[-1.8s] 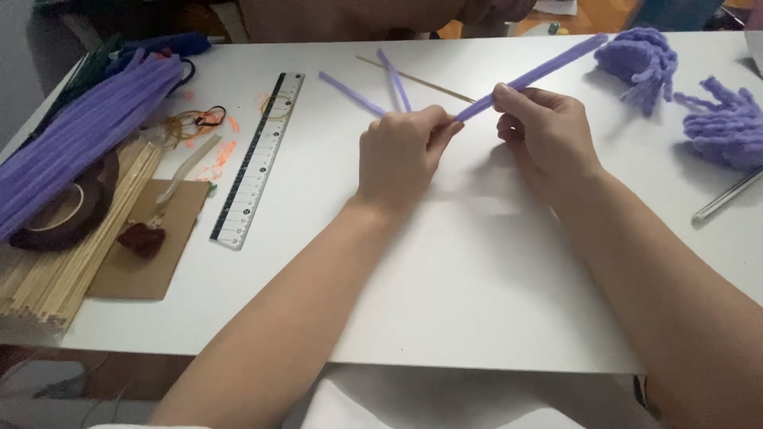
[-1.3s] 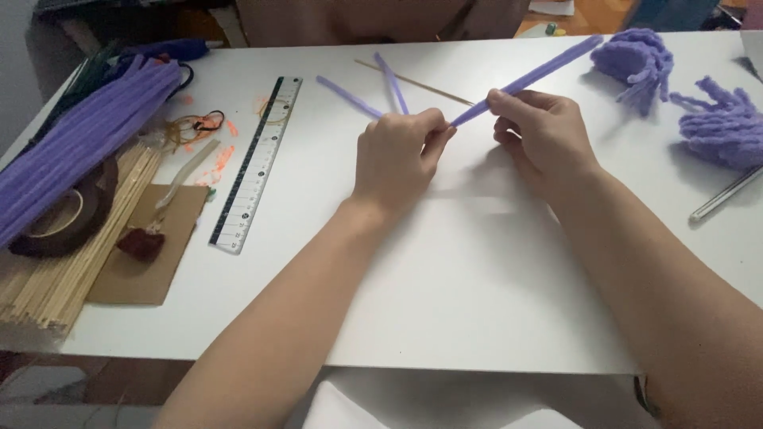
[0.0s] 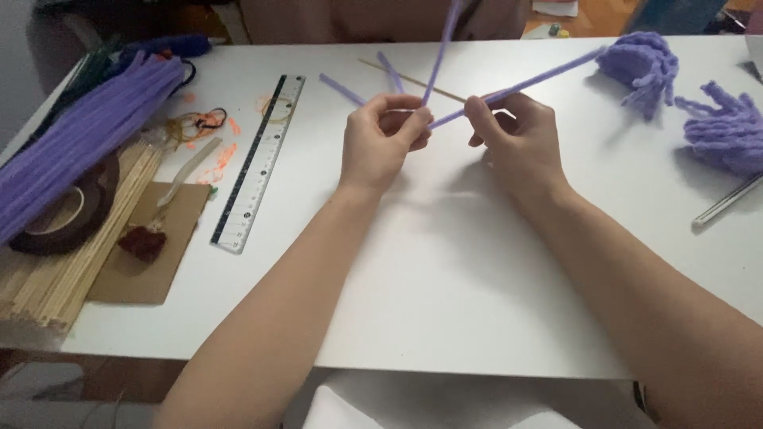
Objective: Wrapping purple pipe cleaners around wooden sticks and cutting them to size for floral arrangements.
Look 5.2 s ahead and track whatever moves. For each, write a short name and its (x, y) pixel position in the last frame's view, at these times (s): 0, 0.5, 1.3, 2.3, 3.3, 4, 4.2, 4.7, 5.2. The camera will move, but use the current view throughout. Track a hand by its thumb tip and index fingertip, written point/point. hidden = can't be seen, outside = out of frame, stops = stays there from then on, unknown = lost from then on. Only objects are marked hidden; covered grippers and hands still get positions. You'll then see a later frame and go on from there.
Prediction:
purple pipe cleaner: (459, 105) (345, 82) (340, 84) (287, 117) (314, 139) stops
purple pipe cleaner: (397, 86) (397, 86) (421, 145) (500, 87) (406, 105) (398, 81) (399, 81) (399, 85) (397, 89)
left hand: (428, 110)/(422, 107) (338, 78)/(320, 78) (338, 80)/(308, 85) (351, 80)/(354, 90) (427, 102)/(424, 109) (441, 105)/(445, 103) (439, 104)/(444, 97) (438, 103)/(435, 111) (436, 108)/(431, 117)
right hand: (470, 100)/(471, 115) (412, 168)/(399, 148) (450, 143)/(425, 136) (520, 85)/(523, 91) (442, 133)/(447, 131) (457, 114)/(458, 122) (449, 119)/(448, 126) (440, 130)/(449, 127) (441, 124)/(448, 139)

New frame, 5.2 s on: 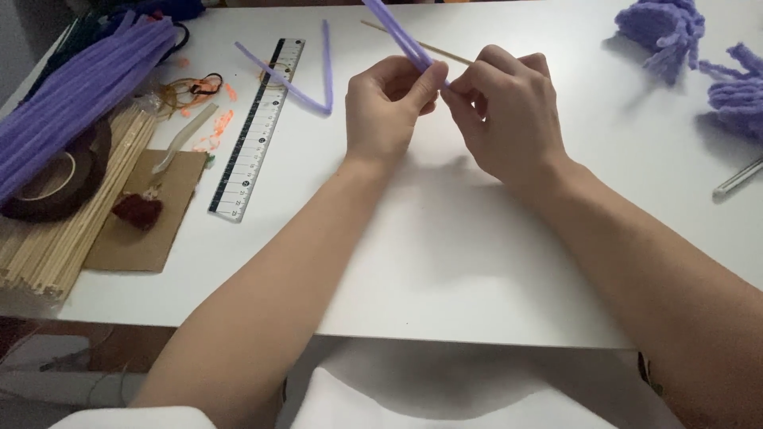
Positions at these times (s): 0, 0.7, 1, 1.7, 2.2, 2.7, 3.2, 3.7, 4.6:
purple pipe cleaner: (405, 43) (425, 30) (442, 33) (455, 57) (461, 76) (472, 73) (470, 79) (454, 76) (448, 82)
left hand: (446, 67)/(440, 78) (457, 76)/(457, 83) (454, 83)/(458, 94) (455, 69)/(454, 75) (447, 62)/(442, 75) (430, 49)/(435, 61) (463, 96)/(463, 69) (449, 81)/(445, 76) (445, 70)/(444, 80)
right hand: (450, 87)/(457, 103) (456, 86)/(464, 73) (463, 101)/(464, 53) (469, 68)/(453, 63) (472, 66)/(470, 65) (474, 69)/(468, 68) (467, 72)/(460, 73) (457, 81)/(454, 72) (451, 90)/(440, 73)

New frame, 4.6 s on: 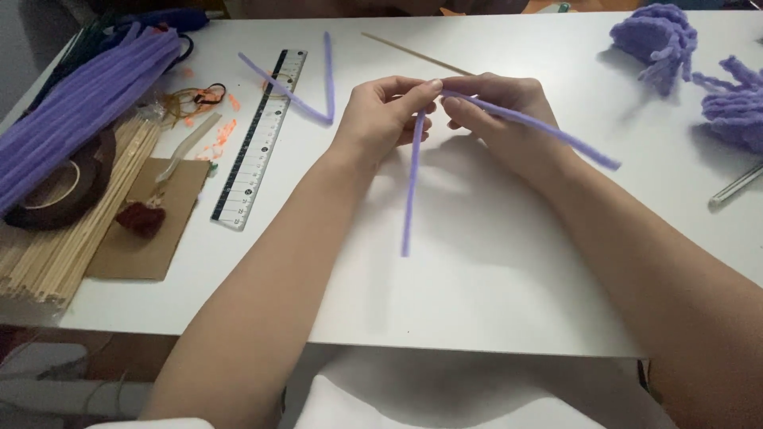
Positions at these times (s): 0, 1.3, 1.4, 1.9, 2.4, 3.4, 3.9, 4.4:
purple pipe cleaner: (444, 94) (471, 87) (474, 84) (482, 81) (478, 81) (467, 86) (478, 88) (468, 69)
left hand: (441, 83)/(440, 93) (450, 80)/(454, 78) (457, 79)/(461, 74) (455, 73)/(462, 76) (457, 71)/(457, 76) (454, 74)/(460, 87) (468, 80)/(472, 95) (470, 58)/(481, 58)
right hand: (447, 102)/(436, 86) (461, 79)/(465, 85) (459, 71)/(464, 86) (465, 71)/(468, 84) (466, 71)/(470, 82) (454, 77)/(460, 86) (477, 74)/(474, 77) (476, 39)/(467, 57)

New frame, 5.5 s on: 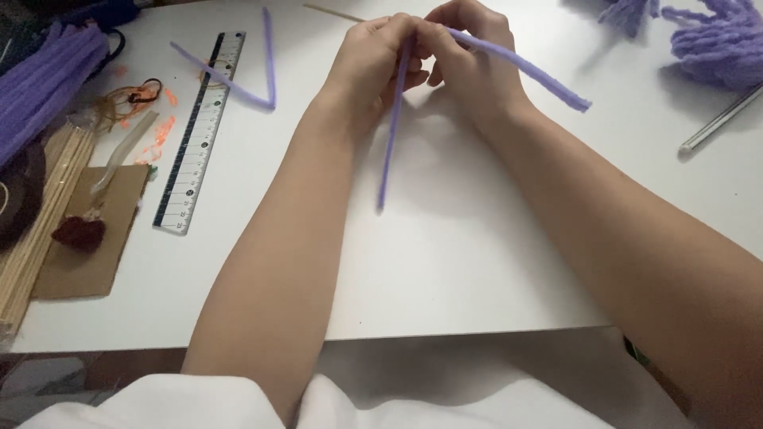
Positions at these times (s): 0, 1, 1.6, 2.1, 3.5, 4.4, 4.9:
purple pipe cleaner: (420, 36) (415, 32) (355, 11) (331, 7) (396, 38) (384, 30) (390, 26)
thin wooden stick: (336, 13) (336, 13) (412, 49) (429, 49) stops
left hand: (425, 35)/(418, 46) (397, 28)/(402, 41) (350, 1)/(349, 9) outside/(325, 10) outside outside/(381, 17) outside/(385, 17)
right hand: (423, 29)/(423, 37) (395, 67)/(394, 38) (440, 69)/(423, 77) (480, 35)/(505, 51) (426, 59)/(416, 59) outside outside

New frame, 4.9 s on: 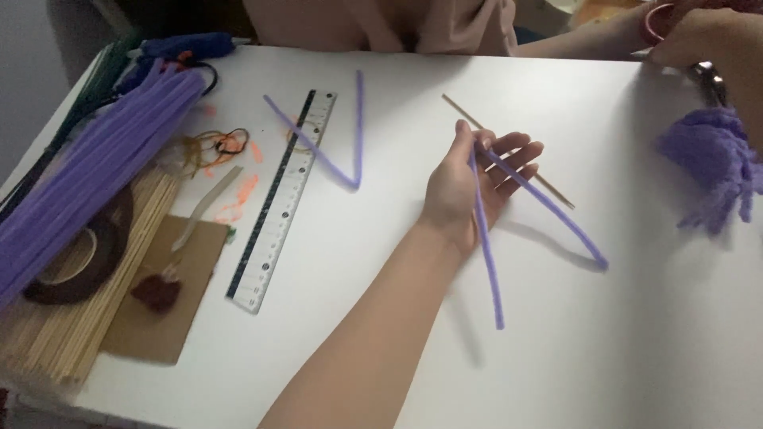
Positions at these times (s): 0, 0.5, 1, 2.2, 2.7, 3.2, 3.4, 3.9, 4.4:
purple pipe cleaner: (486, 157) (467, 165) (466, 199) (474, 217) (488, 176) (480, 197) (490, 191) (503, 182) (508, 173)
red-handled scissors: (697, 54) (688, 43) (600, 190) (564, 176) (733, 246) (731, 386) (714, 373) (690, 354) (687, 342)
left hand: (461, 120)/(486, 153) (441, 132)/(468, 158) (479, 133)/(497, 143) (535, 168)/(500, 161) (496, 162)/(499, 167) (496, 194)/(513, 136) (508, 183)/(512, 125) (480, 133)/(516, 129) (537, 194)/(515, 119)
right hand: (655, 68)/(693, 37) (665, 76)/(655, 70) (642, 213)/(619, 224) (554, 120)/(640, 82) (683, 199)/(633, 206) outside/(609, 375) outside/(595, 366) (691, 239)/(601, 368) (682, 238)/(605, 350)

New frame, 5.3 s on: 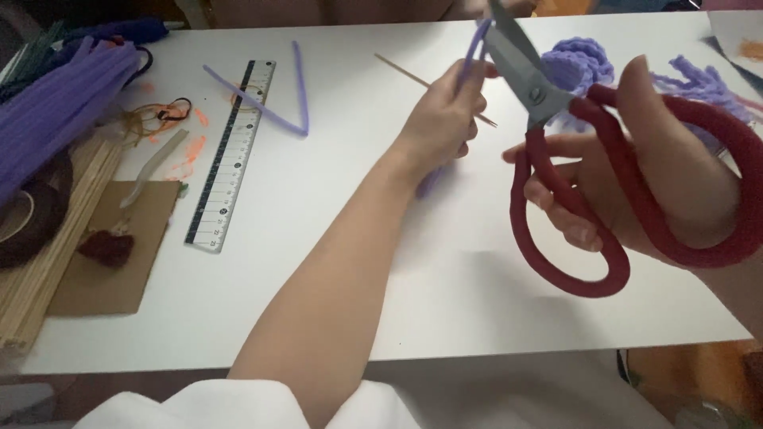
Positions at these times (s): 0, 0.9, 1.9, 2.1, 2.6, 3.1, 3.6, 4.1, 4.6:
purple pipe cleaner: (475, 50) (501, 27) (350, 32) (375, 35) (475, 46) (483, 81) (493, 84) (506, 90) (511, 86)
red-handled scissors: (572, 137) (593, 115) (532, 177) (521, 175) (523, 189) stops
left hand: (486, 61)/(501, 80) (495, 75)/(477, 47) (358, 67)/(333, 23) (371, 63)/(364, 24) (448, 88)/(470, 42) (497, 86)/(501, 79) (491, 91)/(488, 102) (505, 94)/(505, 107) (508, 93)/(501, 111)
right hand: (635, 51)/(505, 173) (655, 46)/(535, 139) (549, 205)/(534, 143) (532, 208)/(522, 150) (489, 144)/(504, 43) (494, 76)/(482, 73) (518, 68)/(497, 74) (533, 52)/(513, 77) (535, 56)/(516, 77)

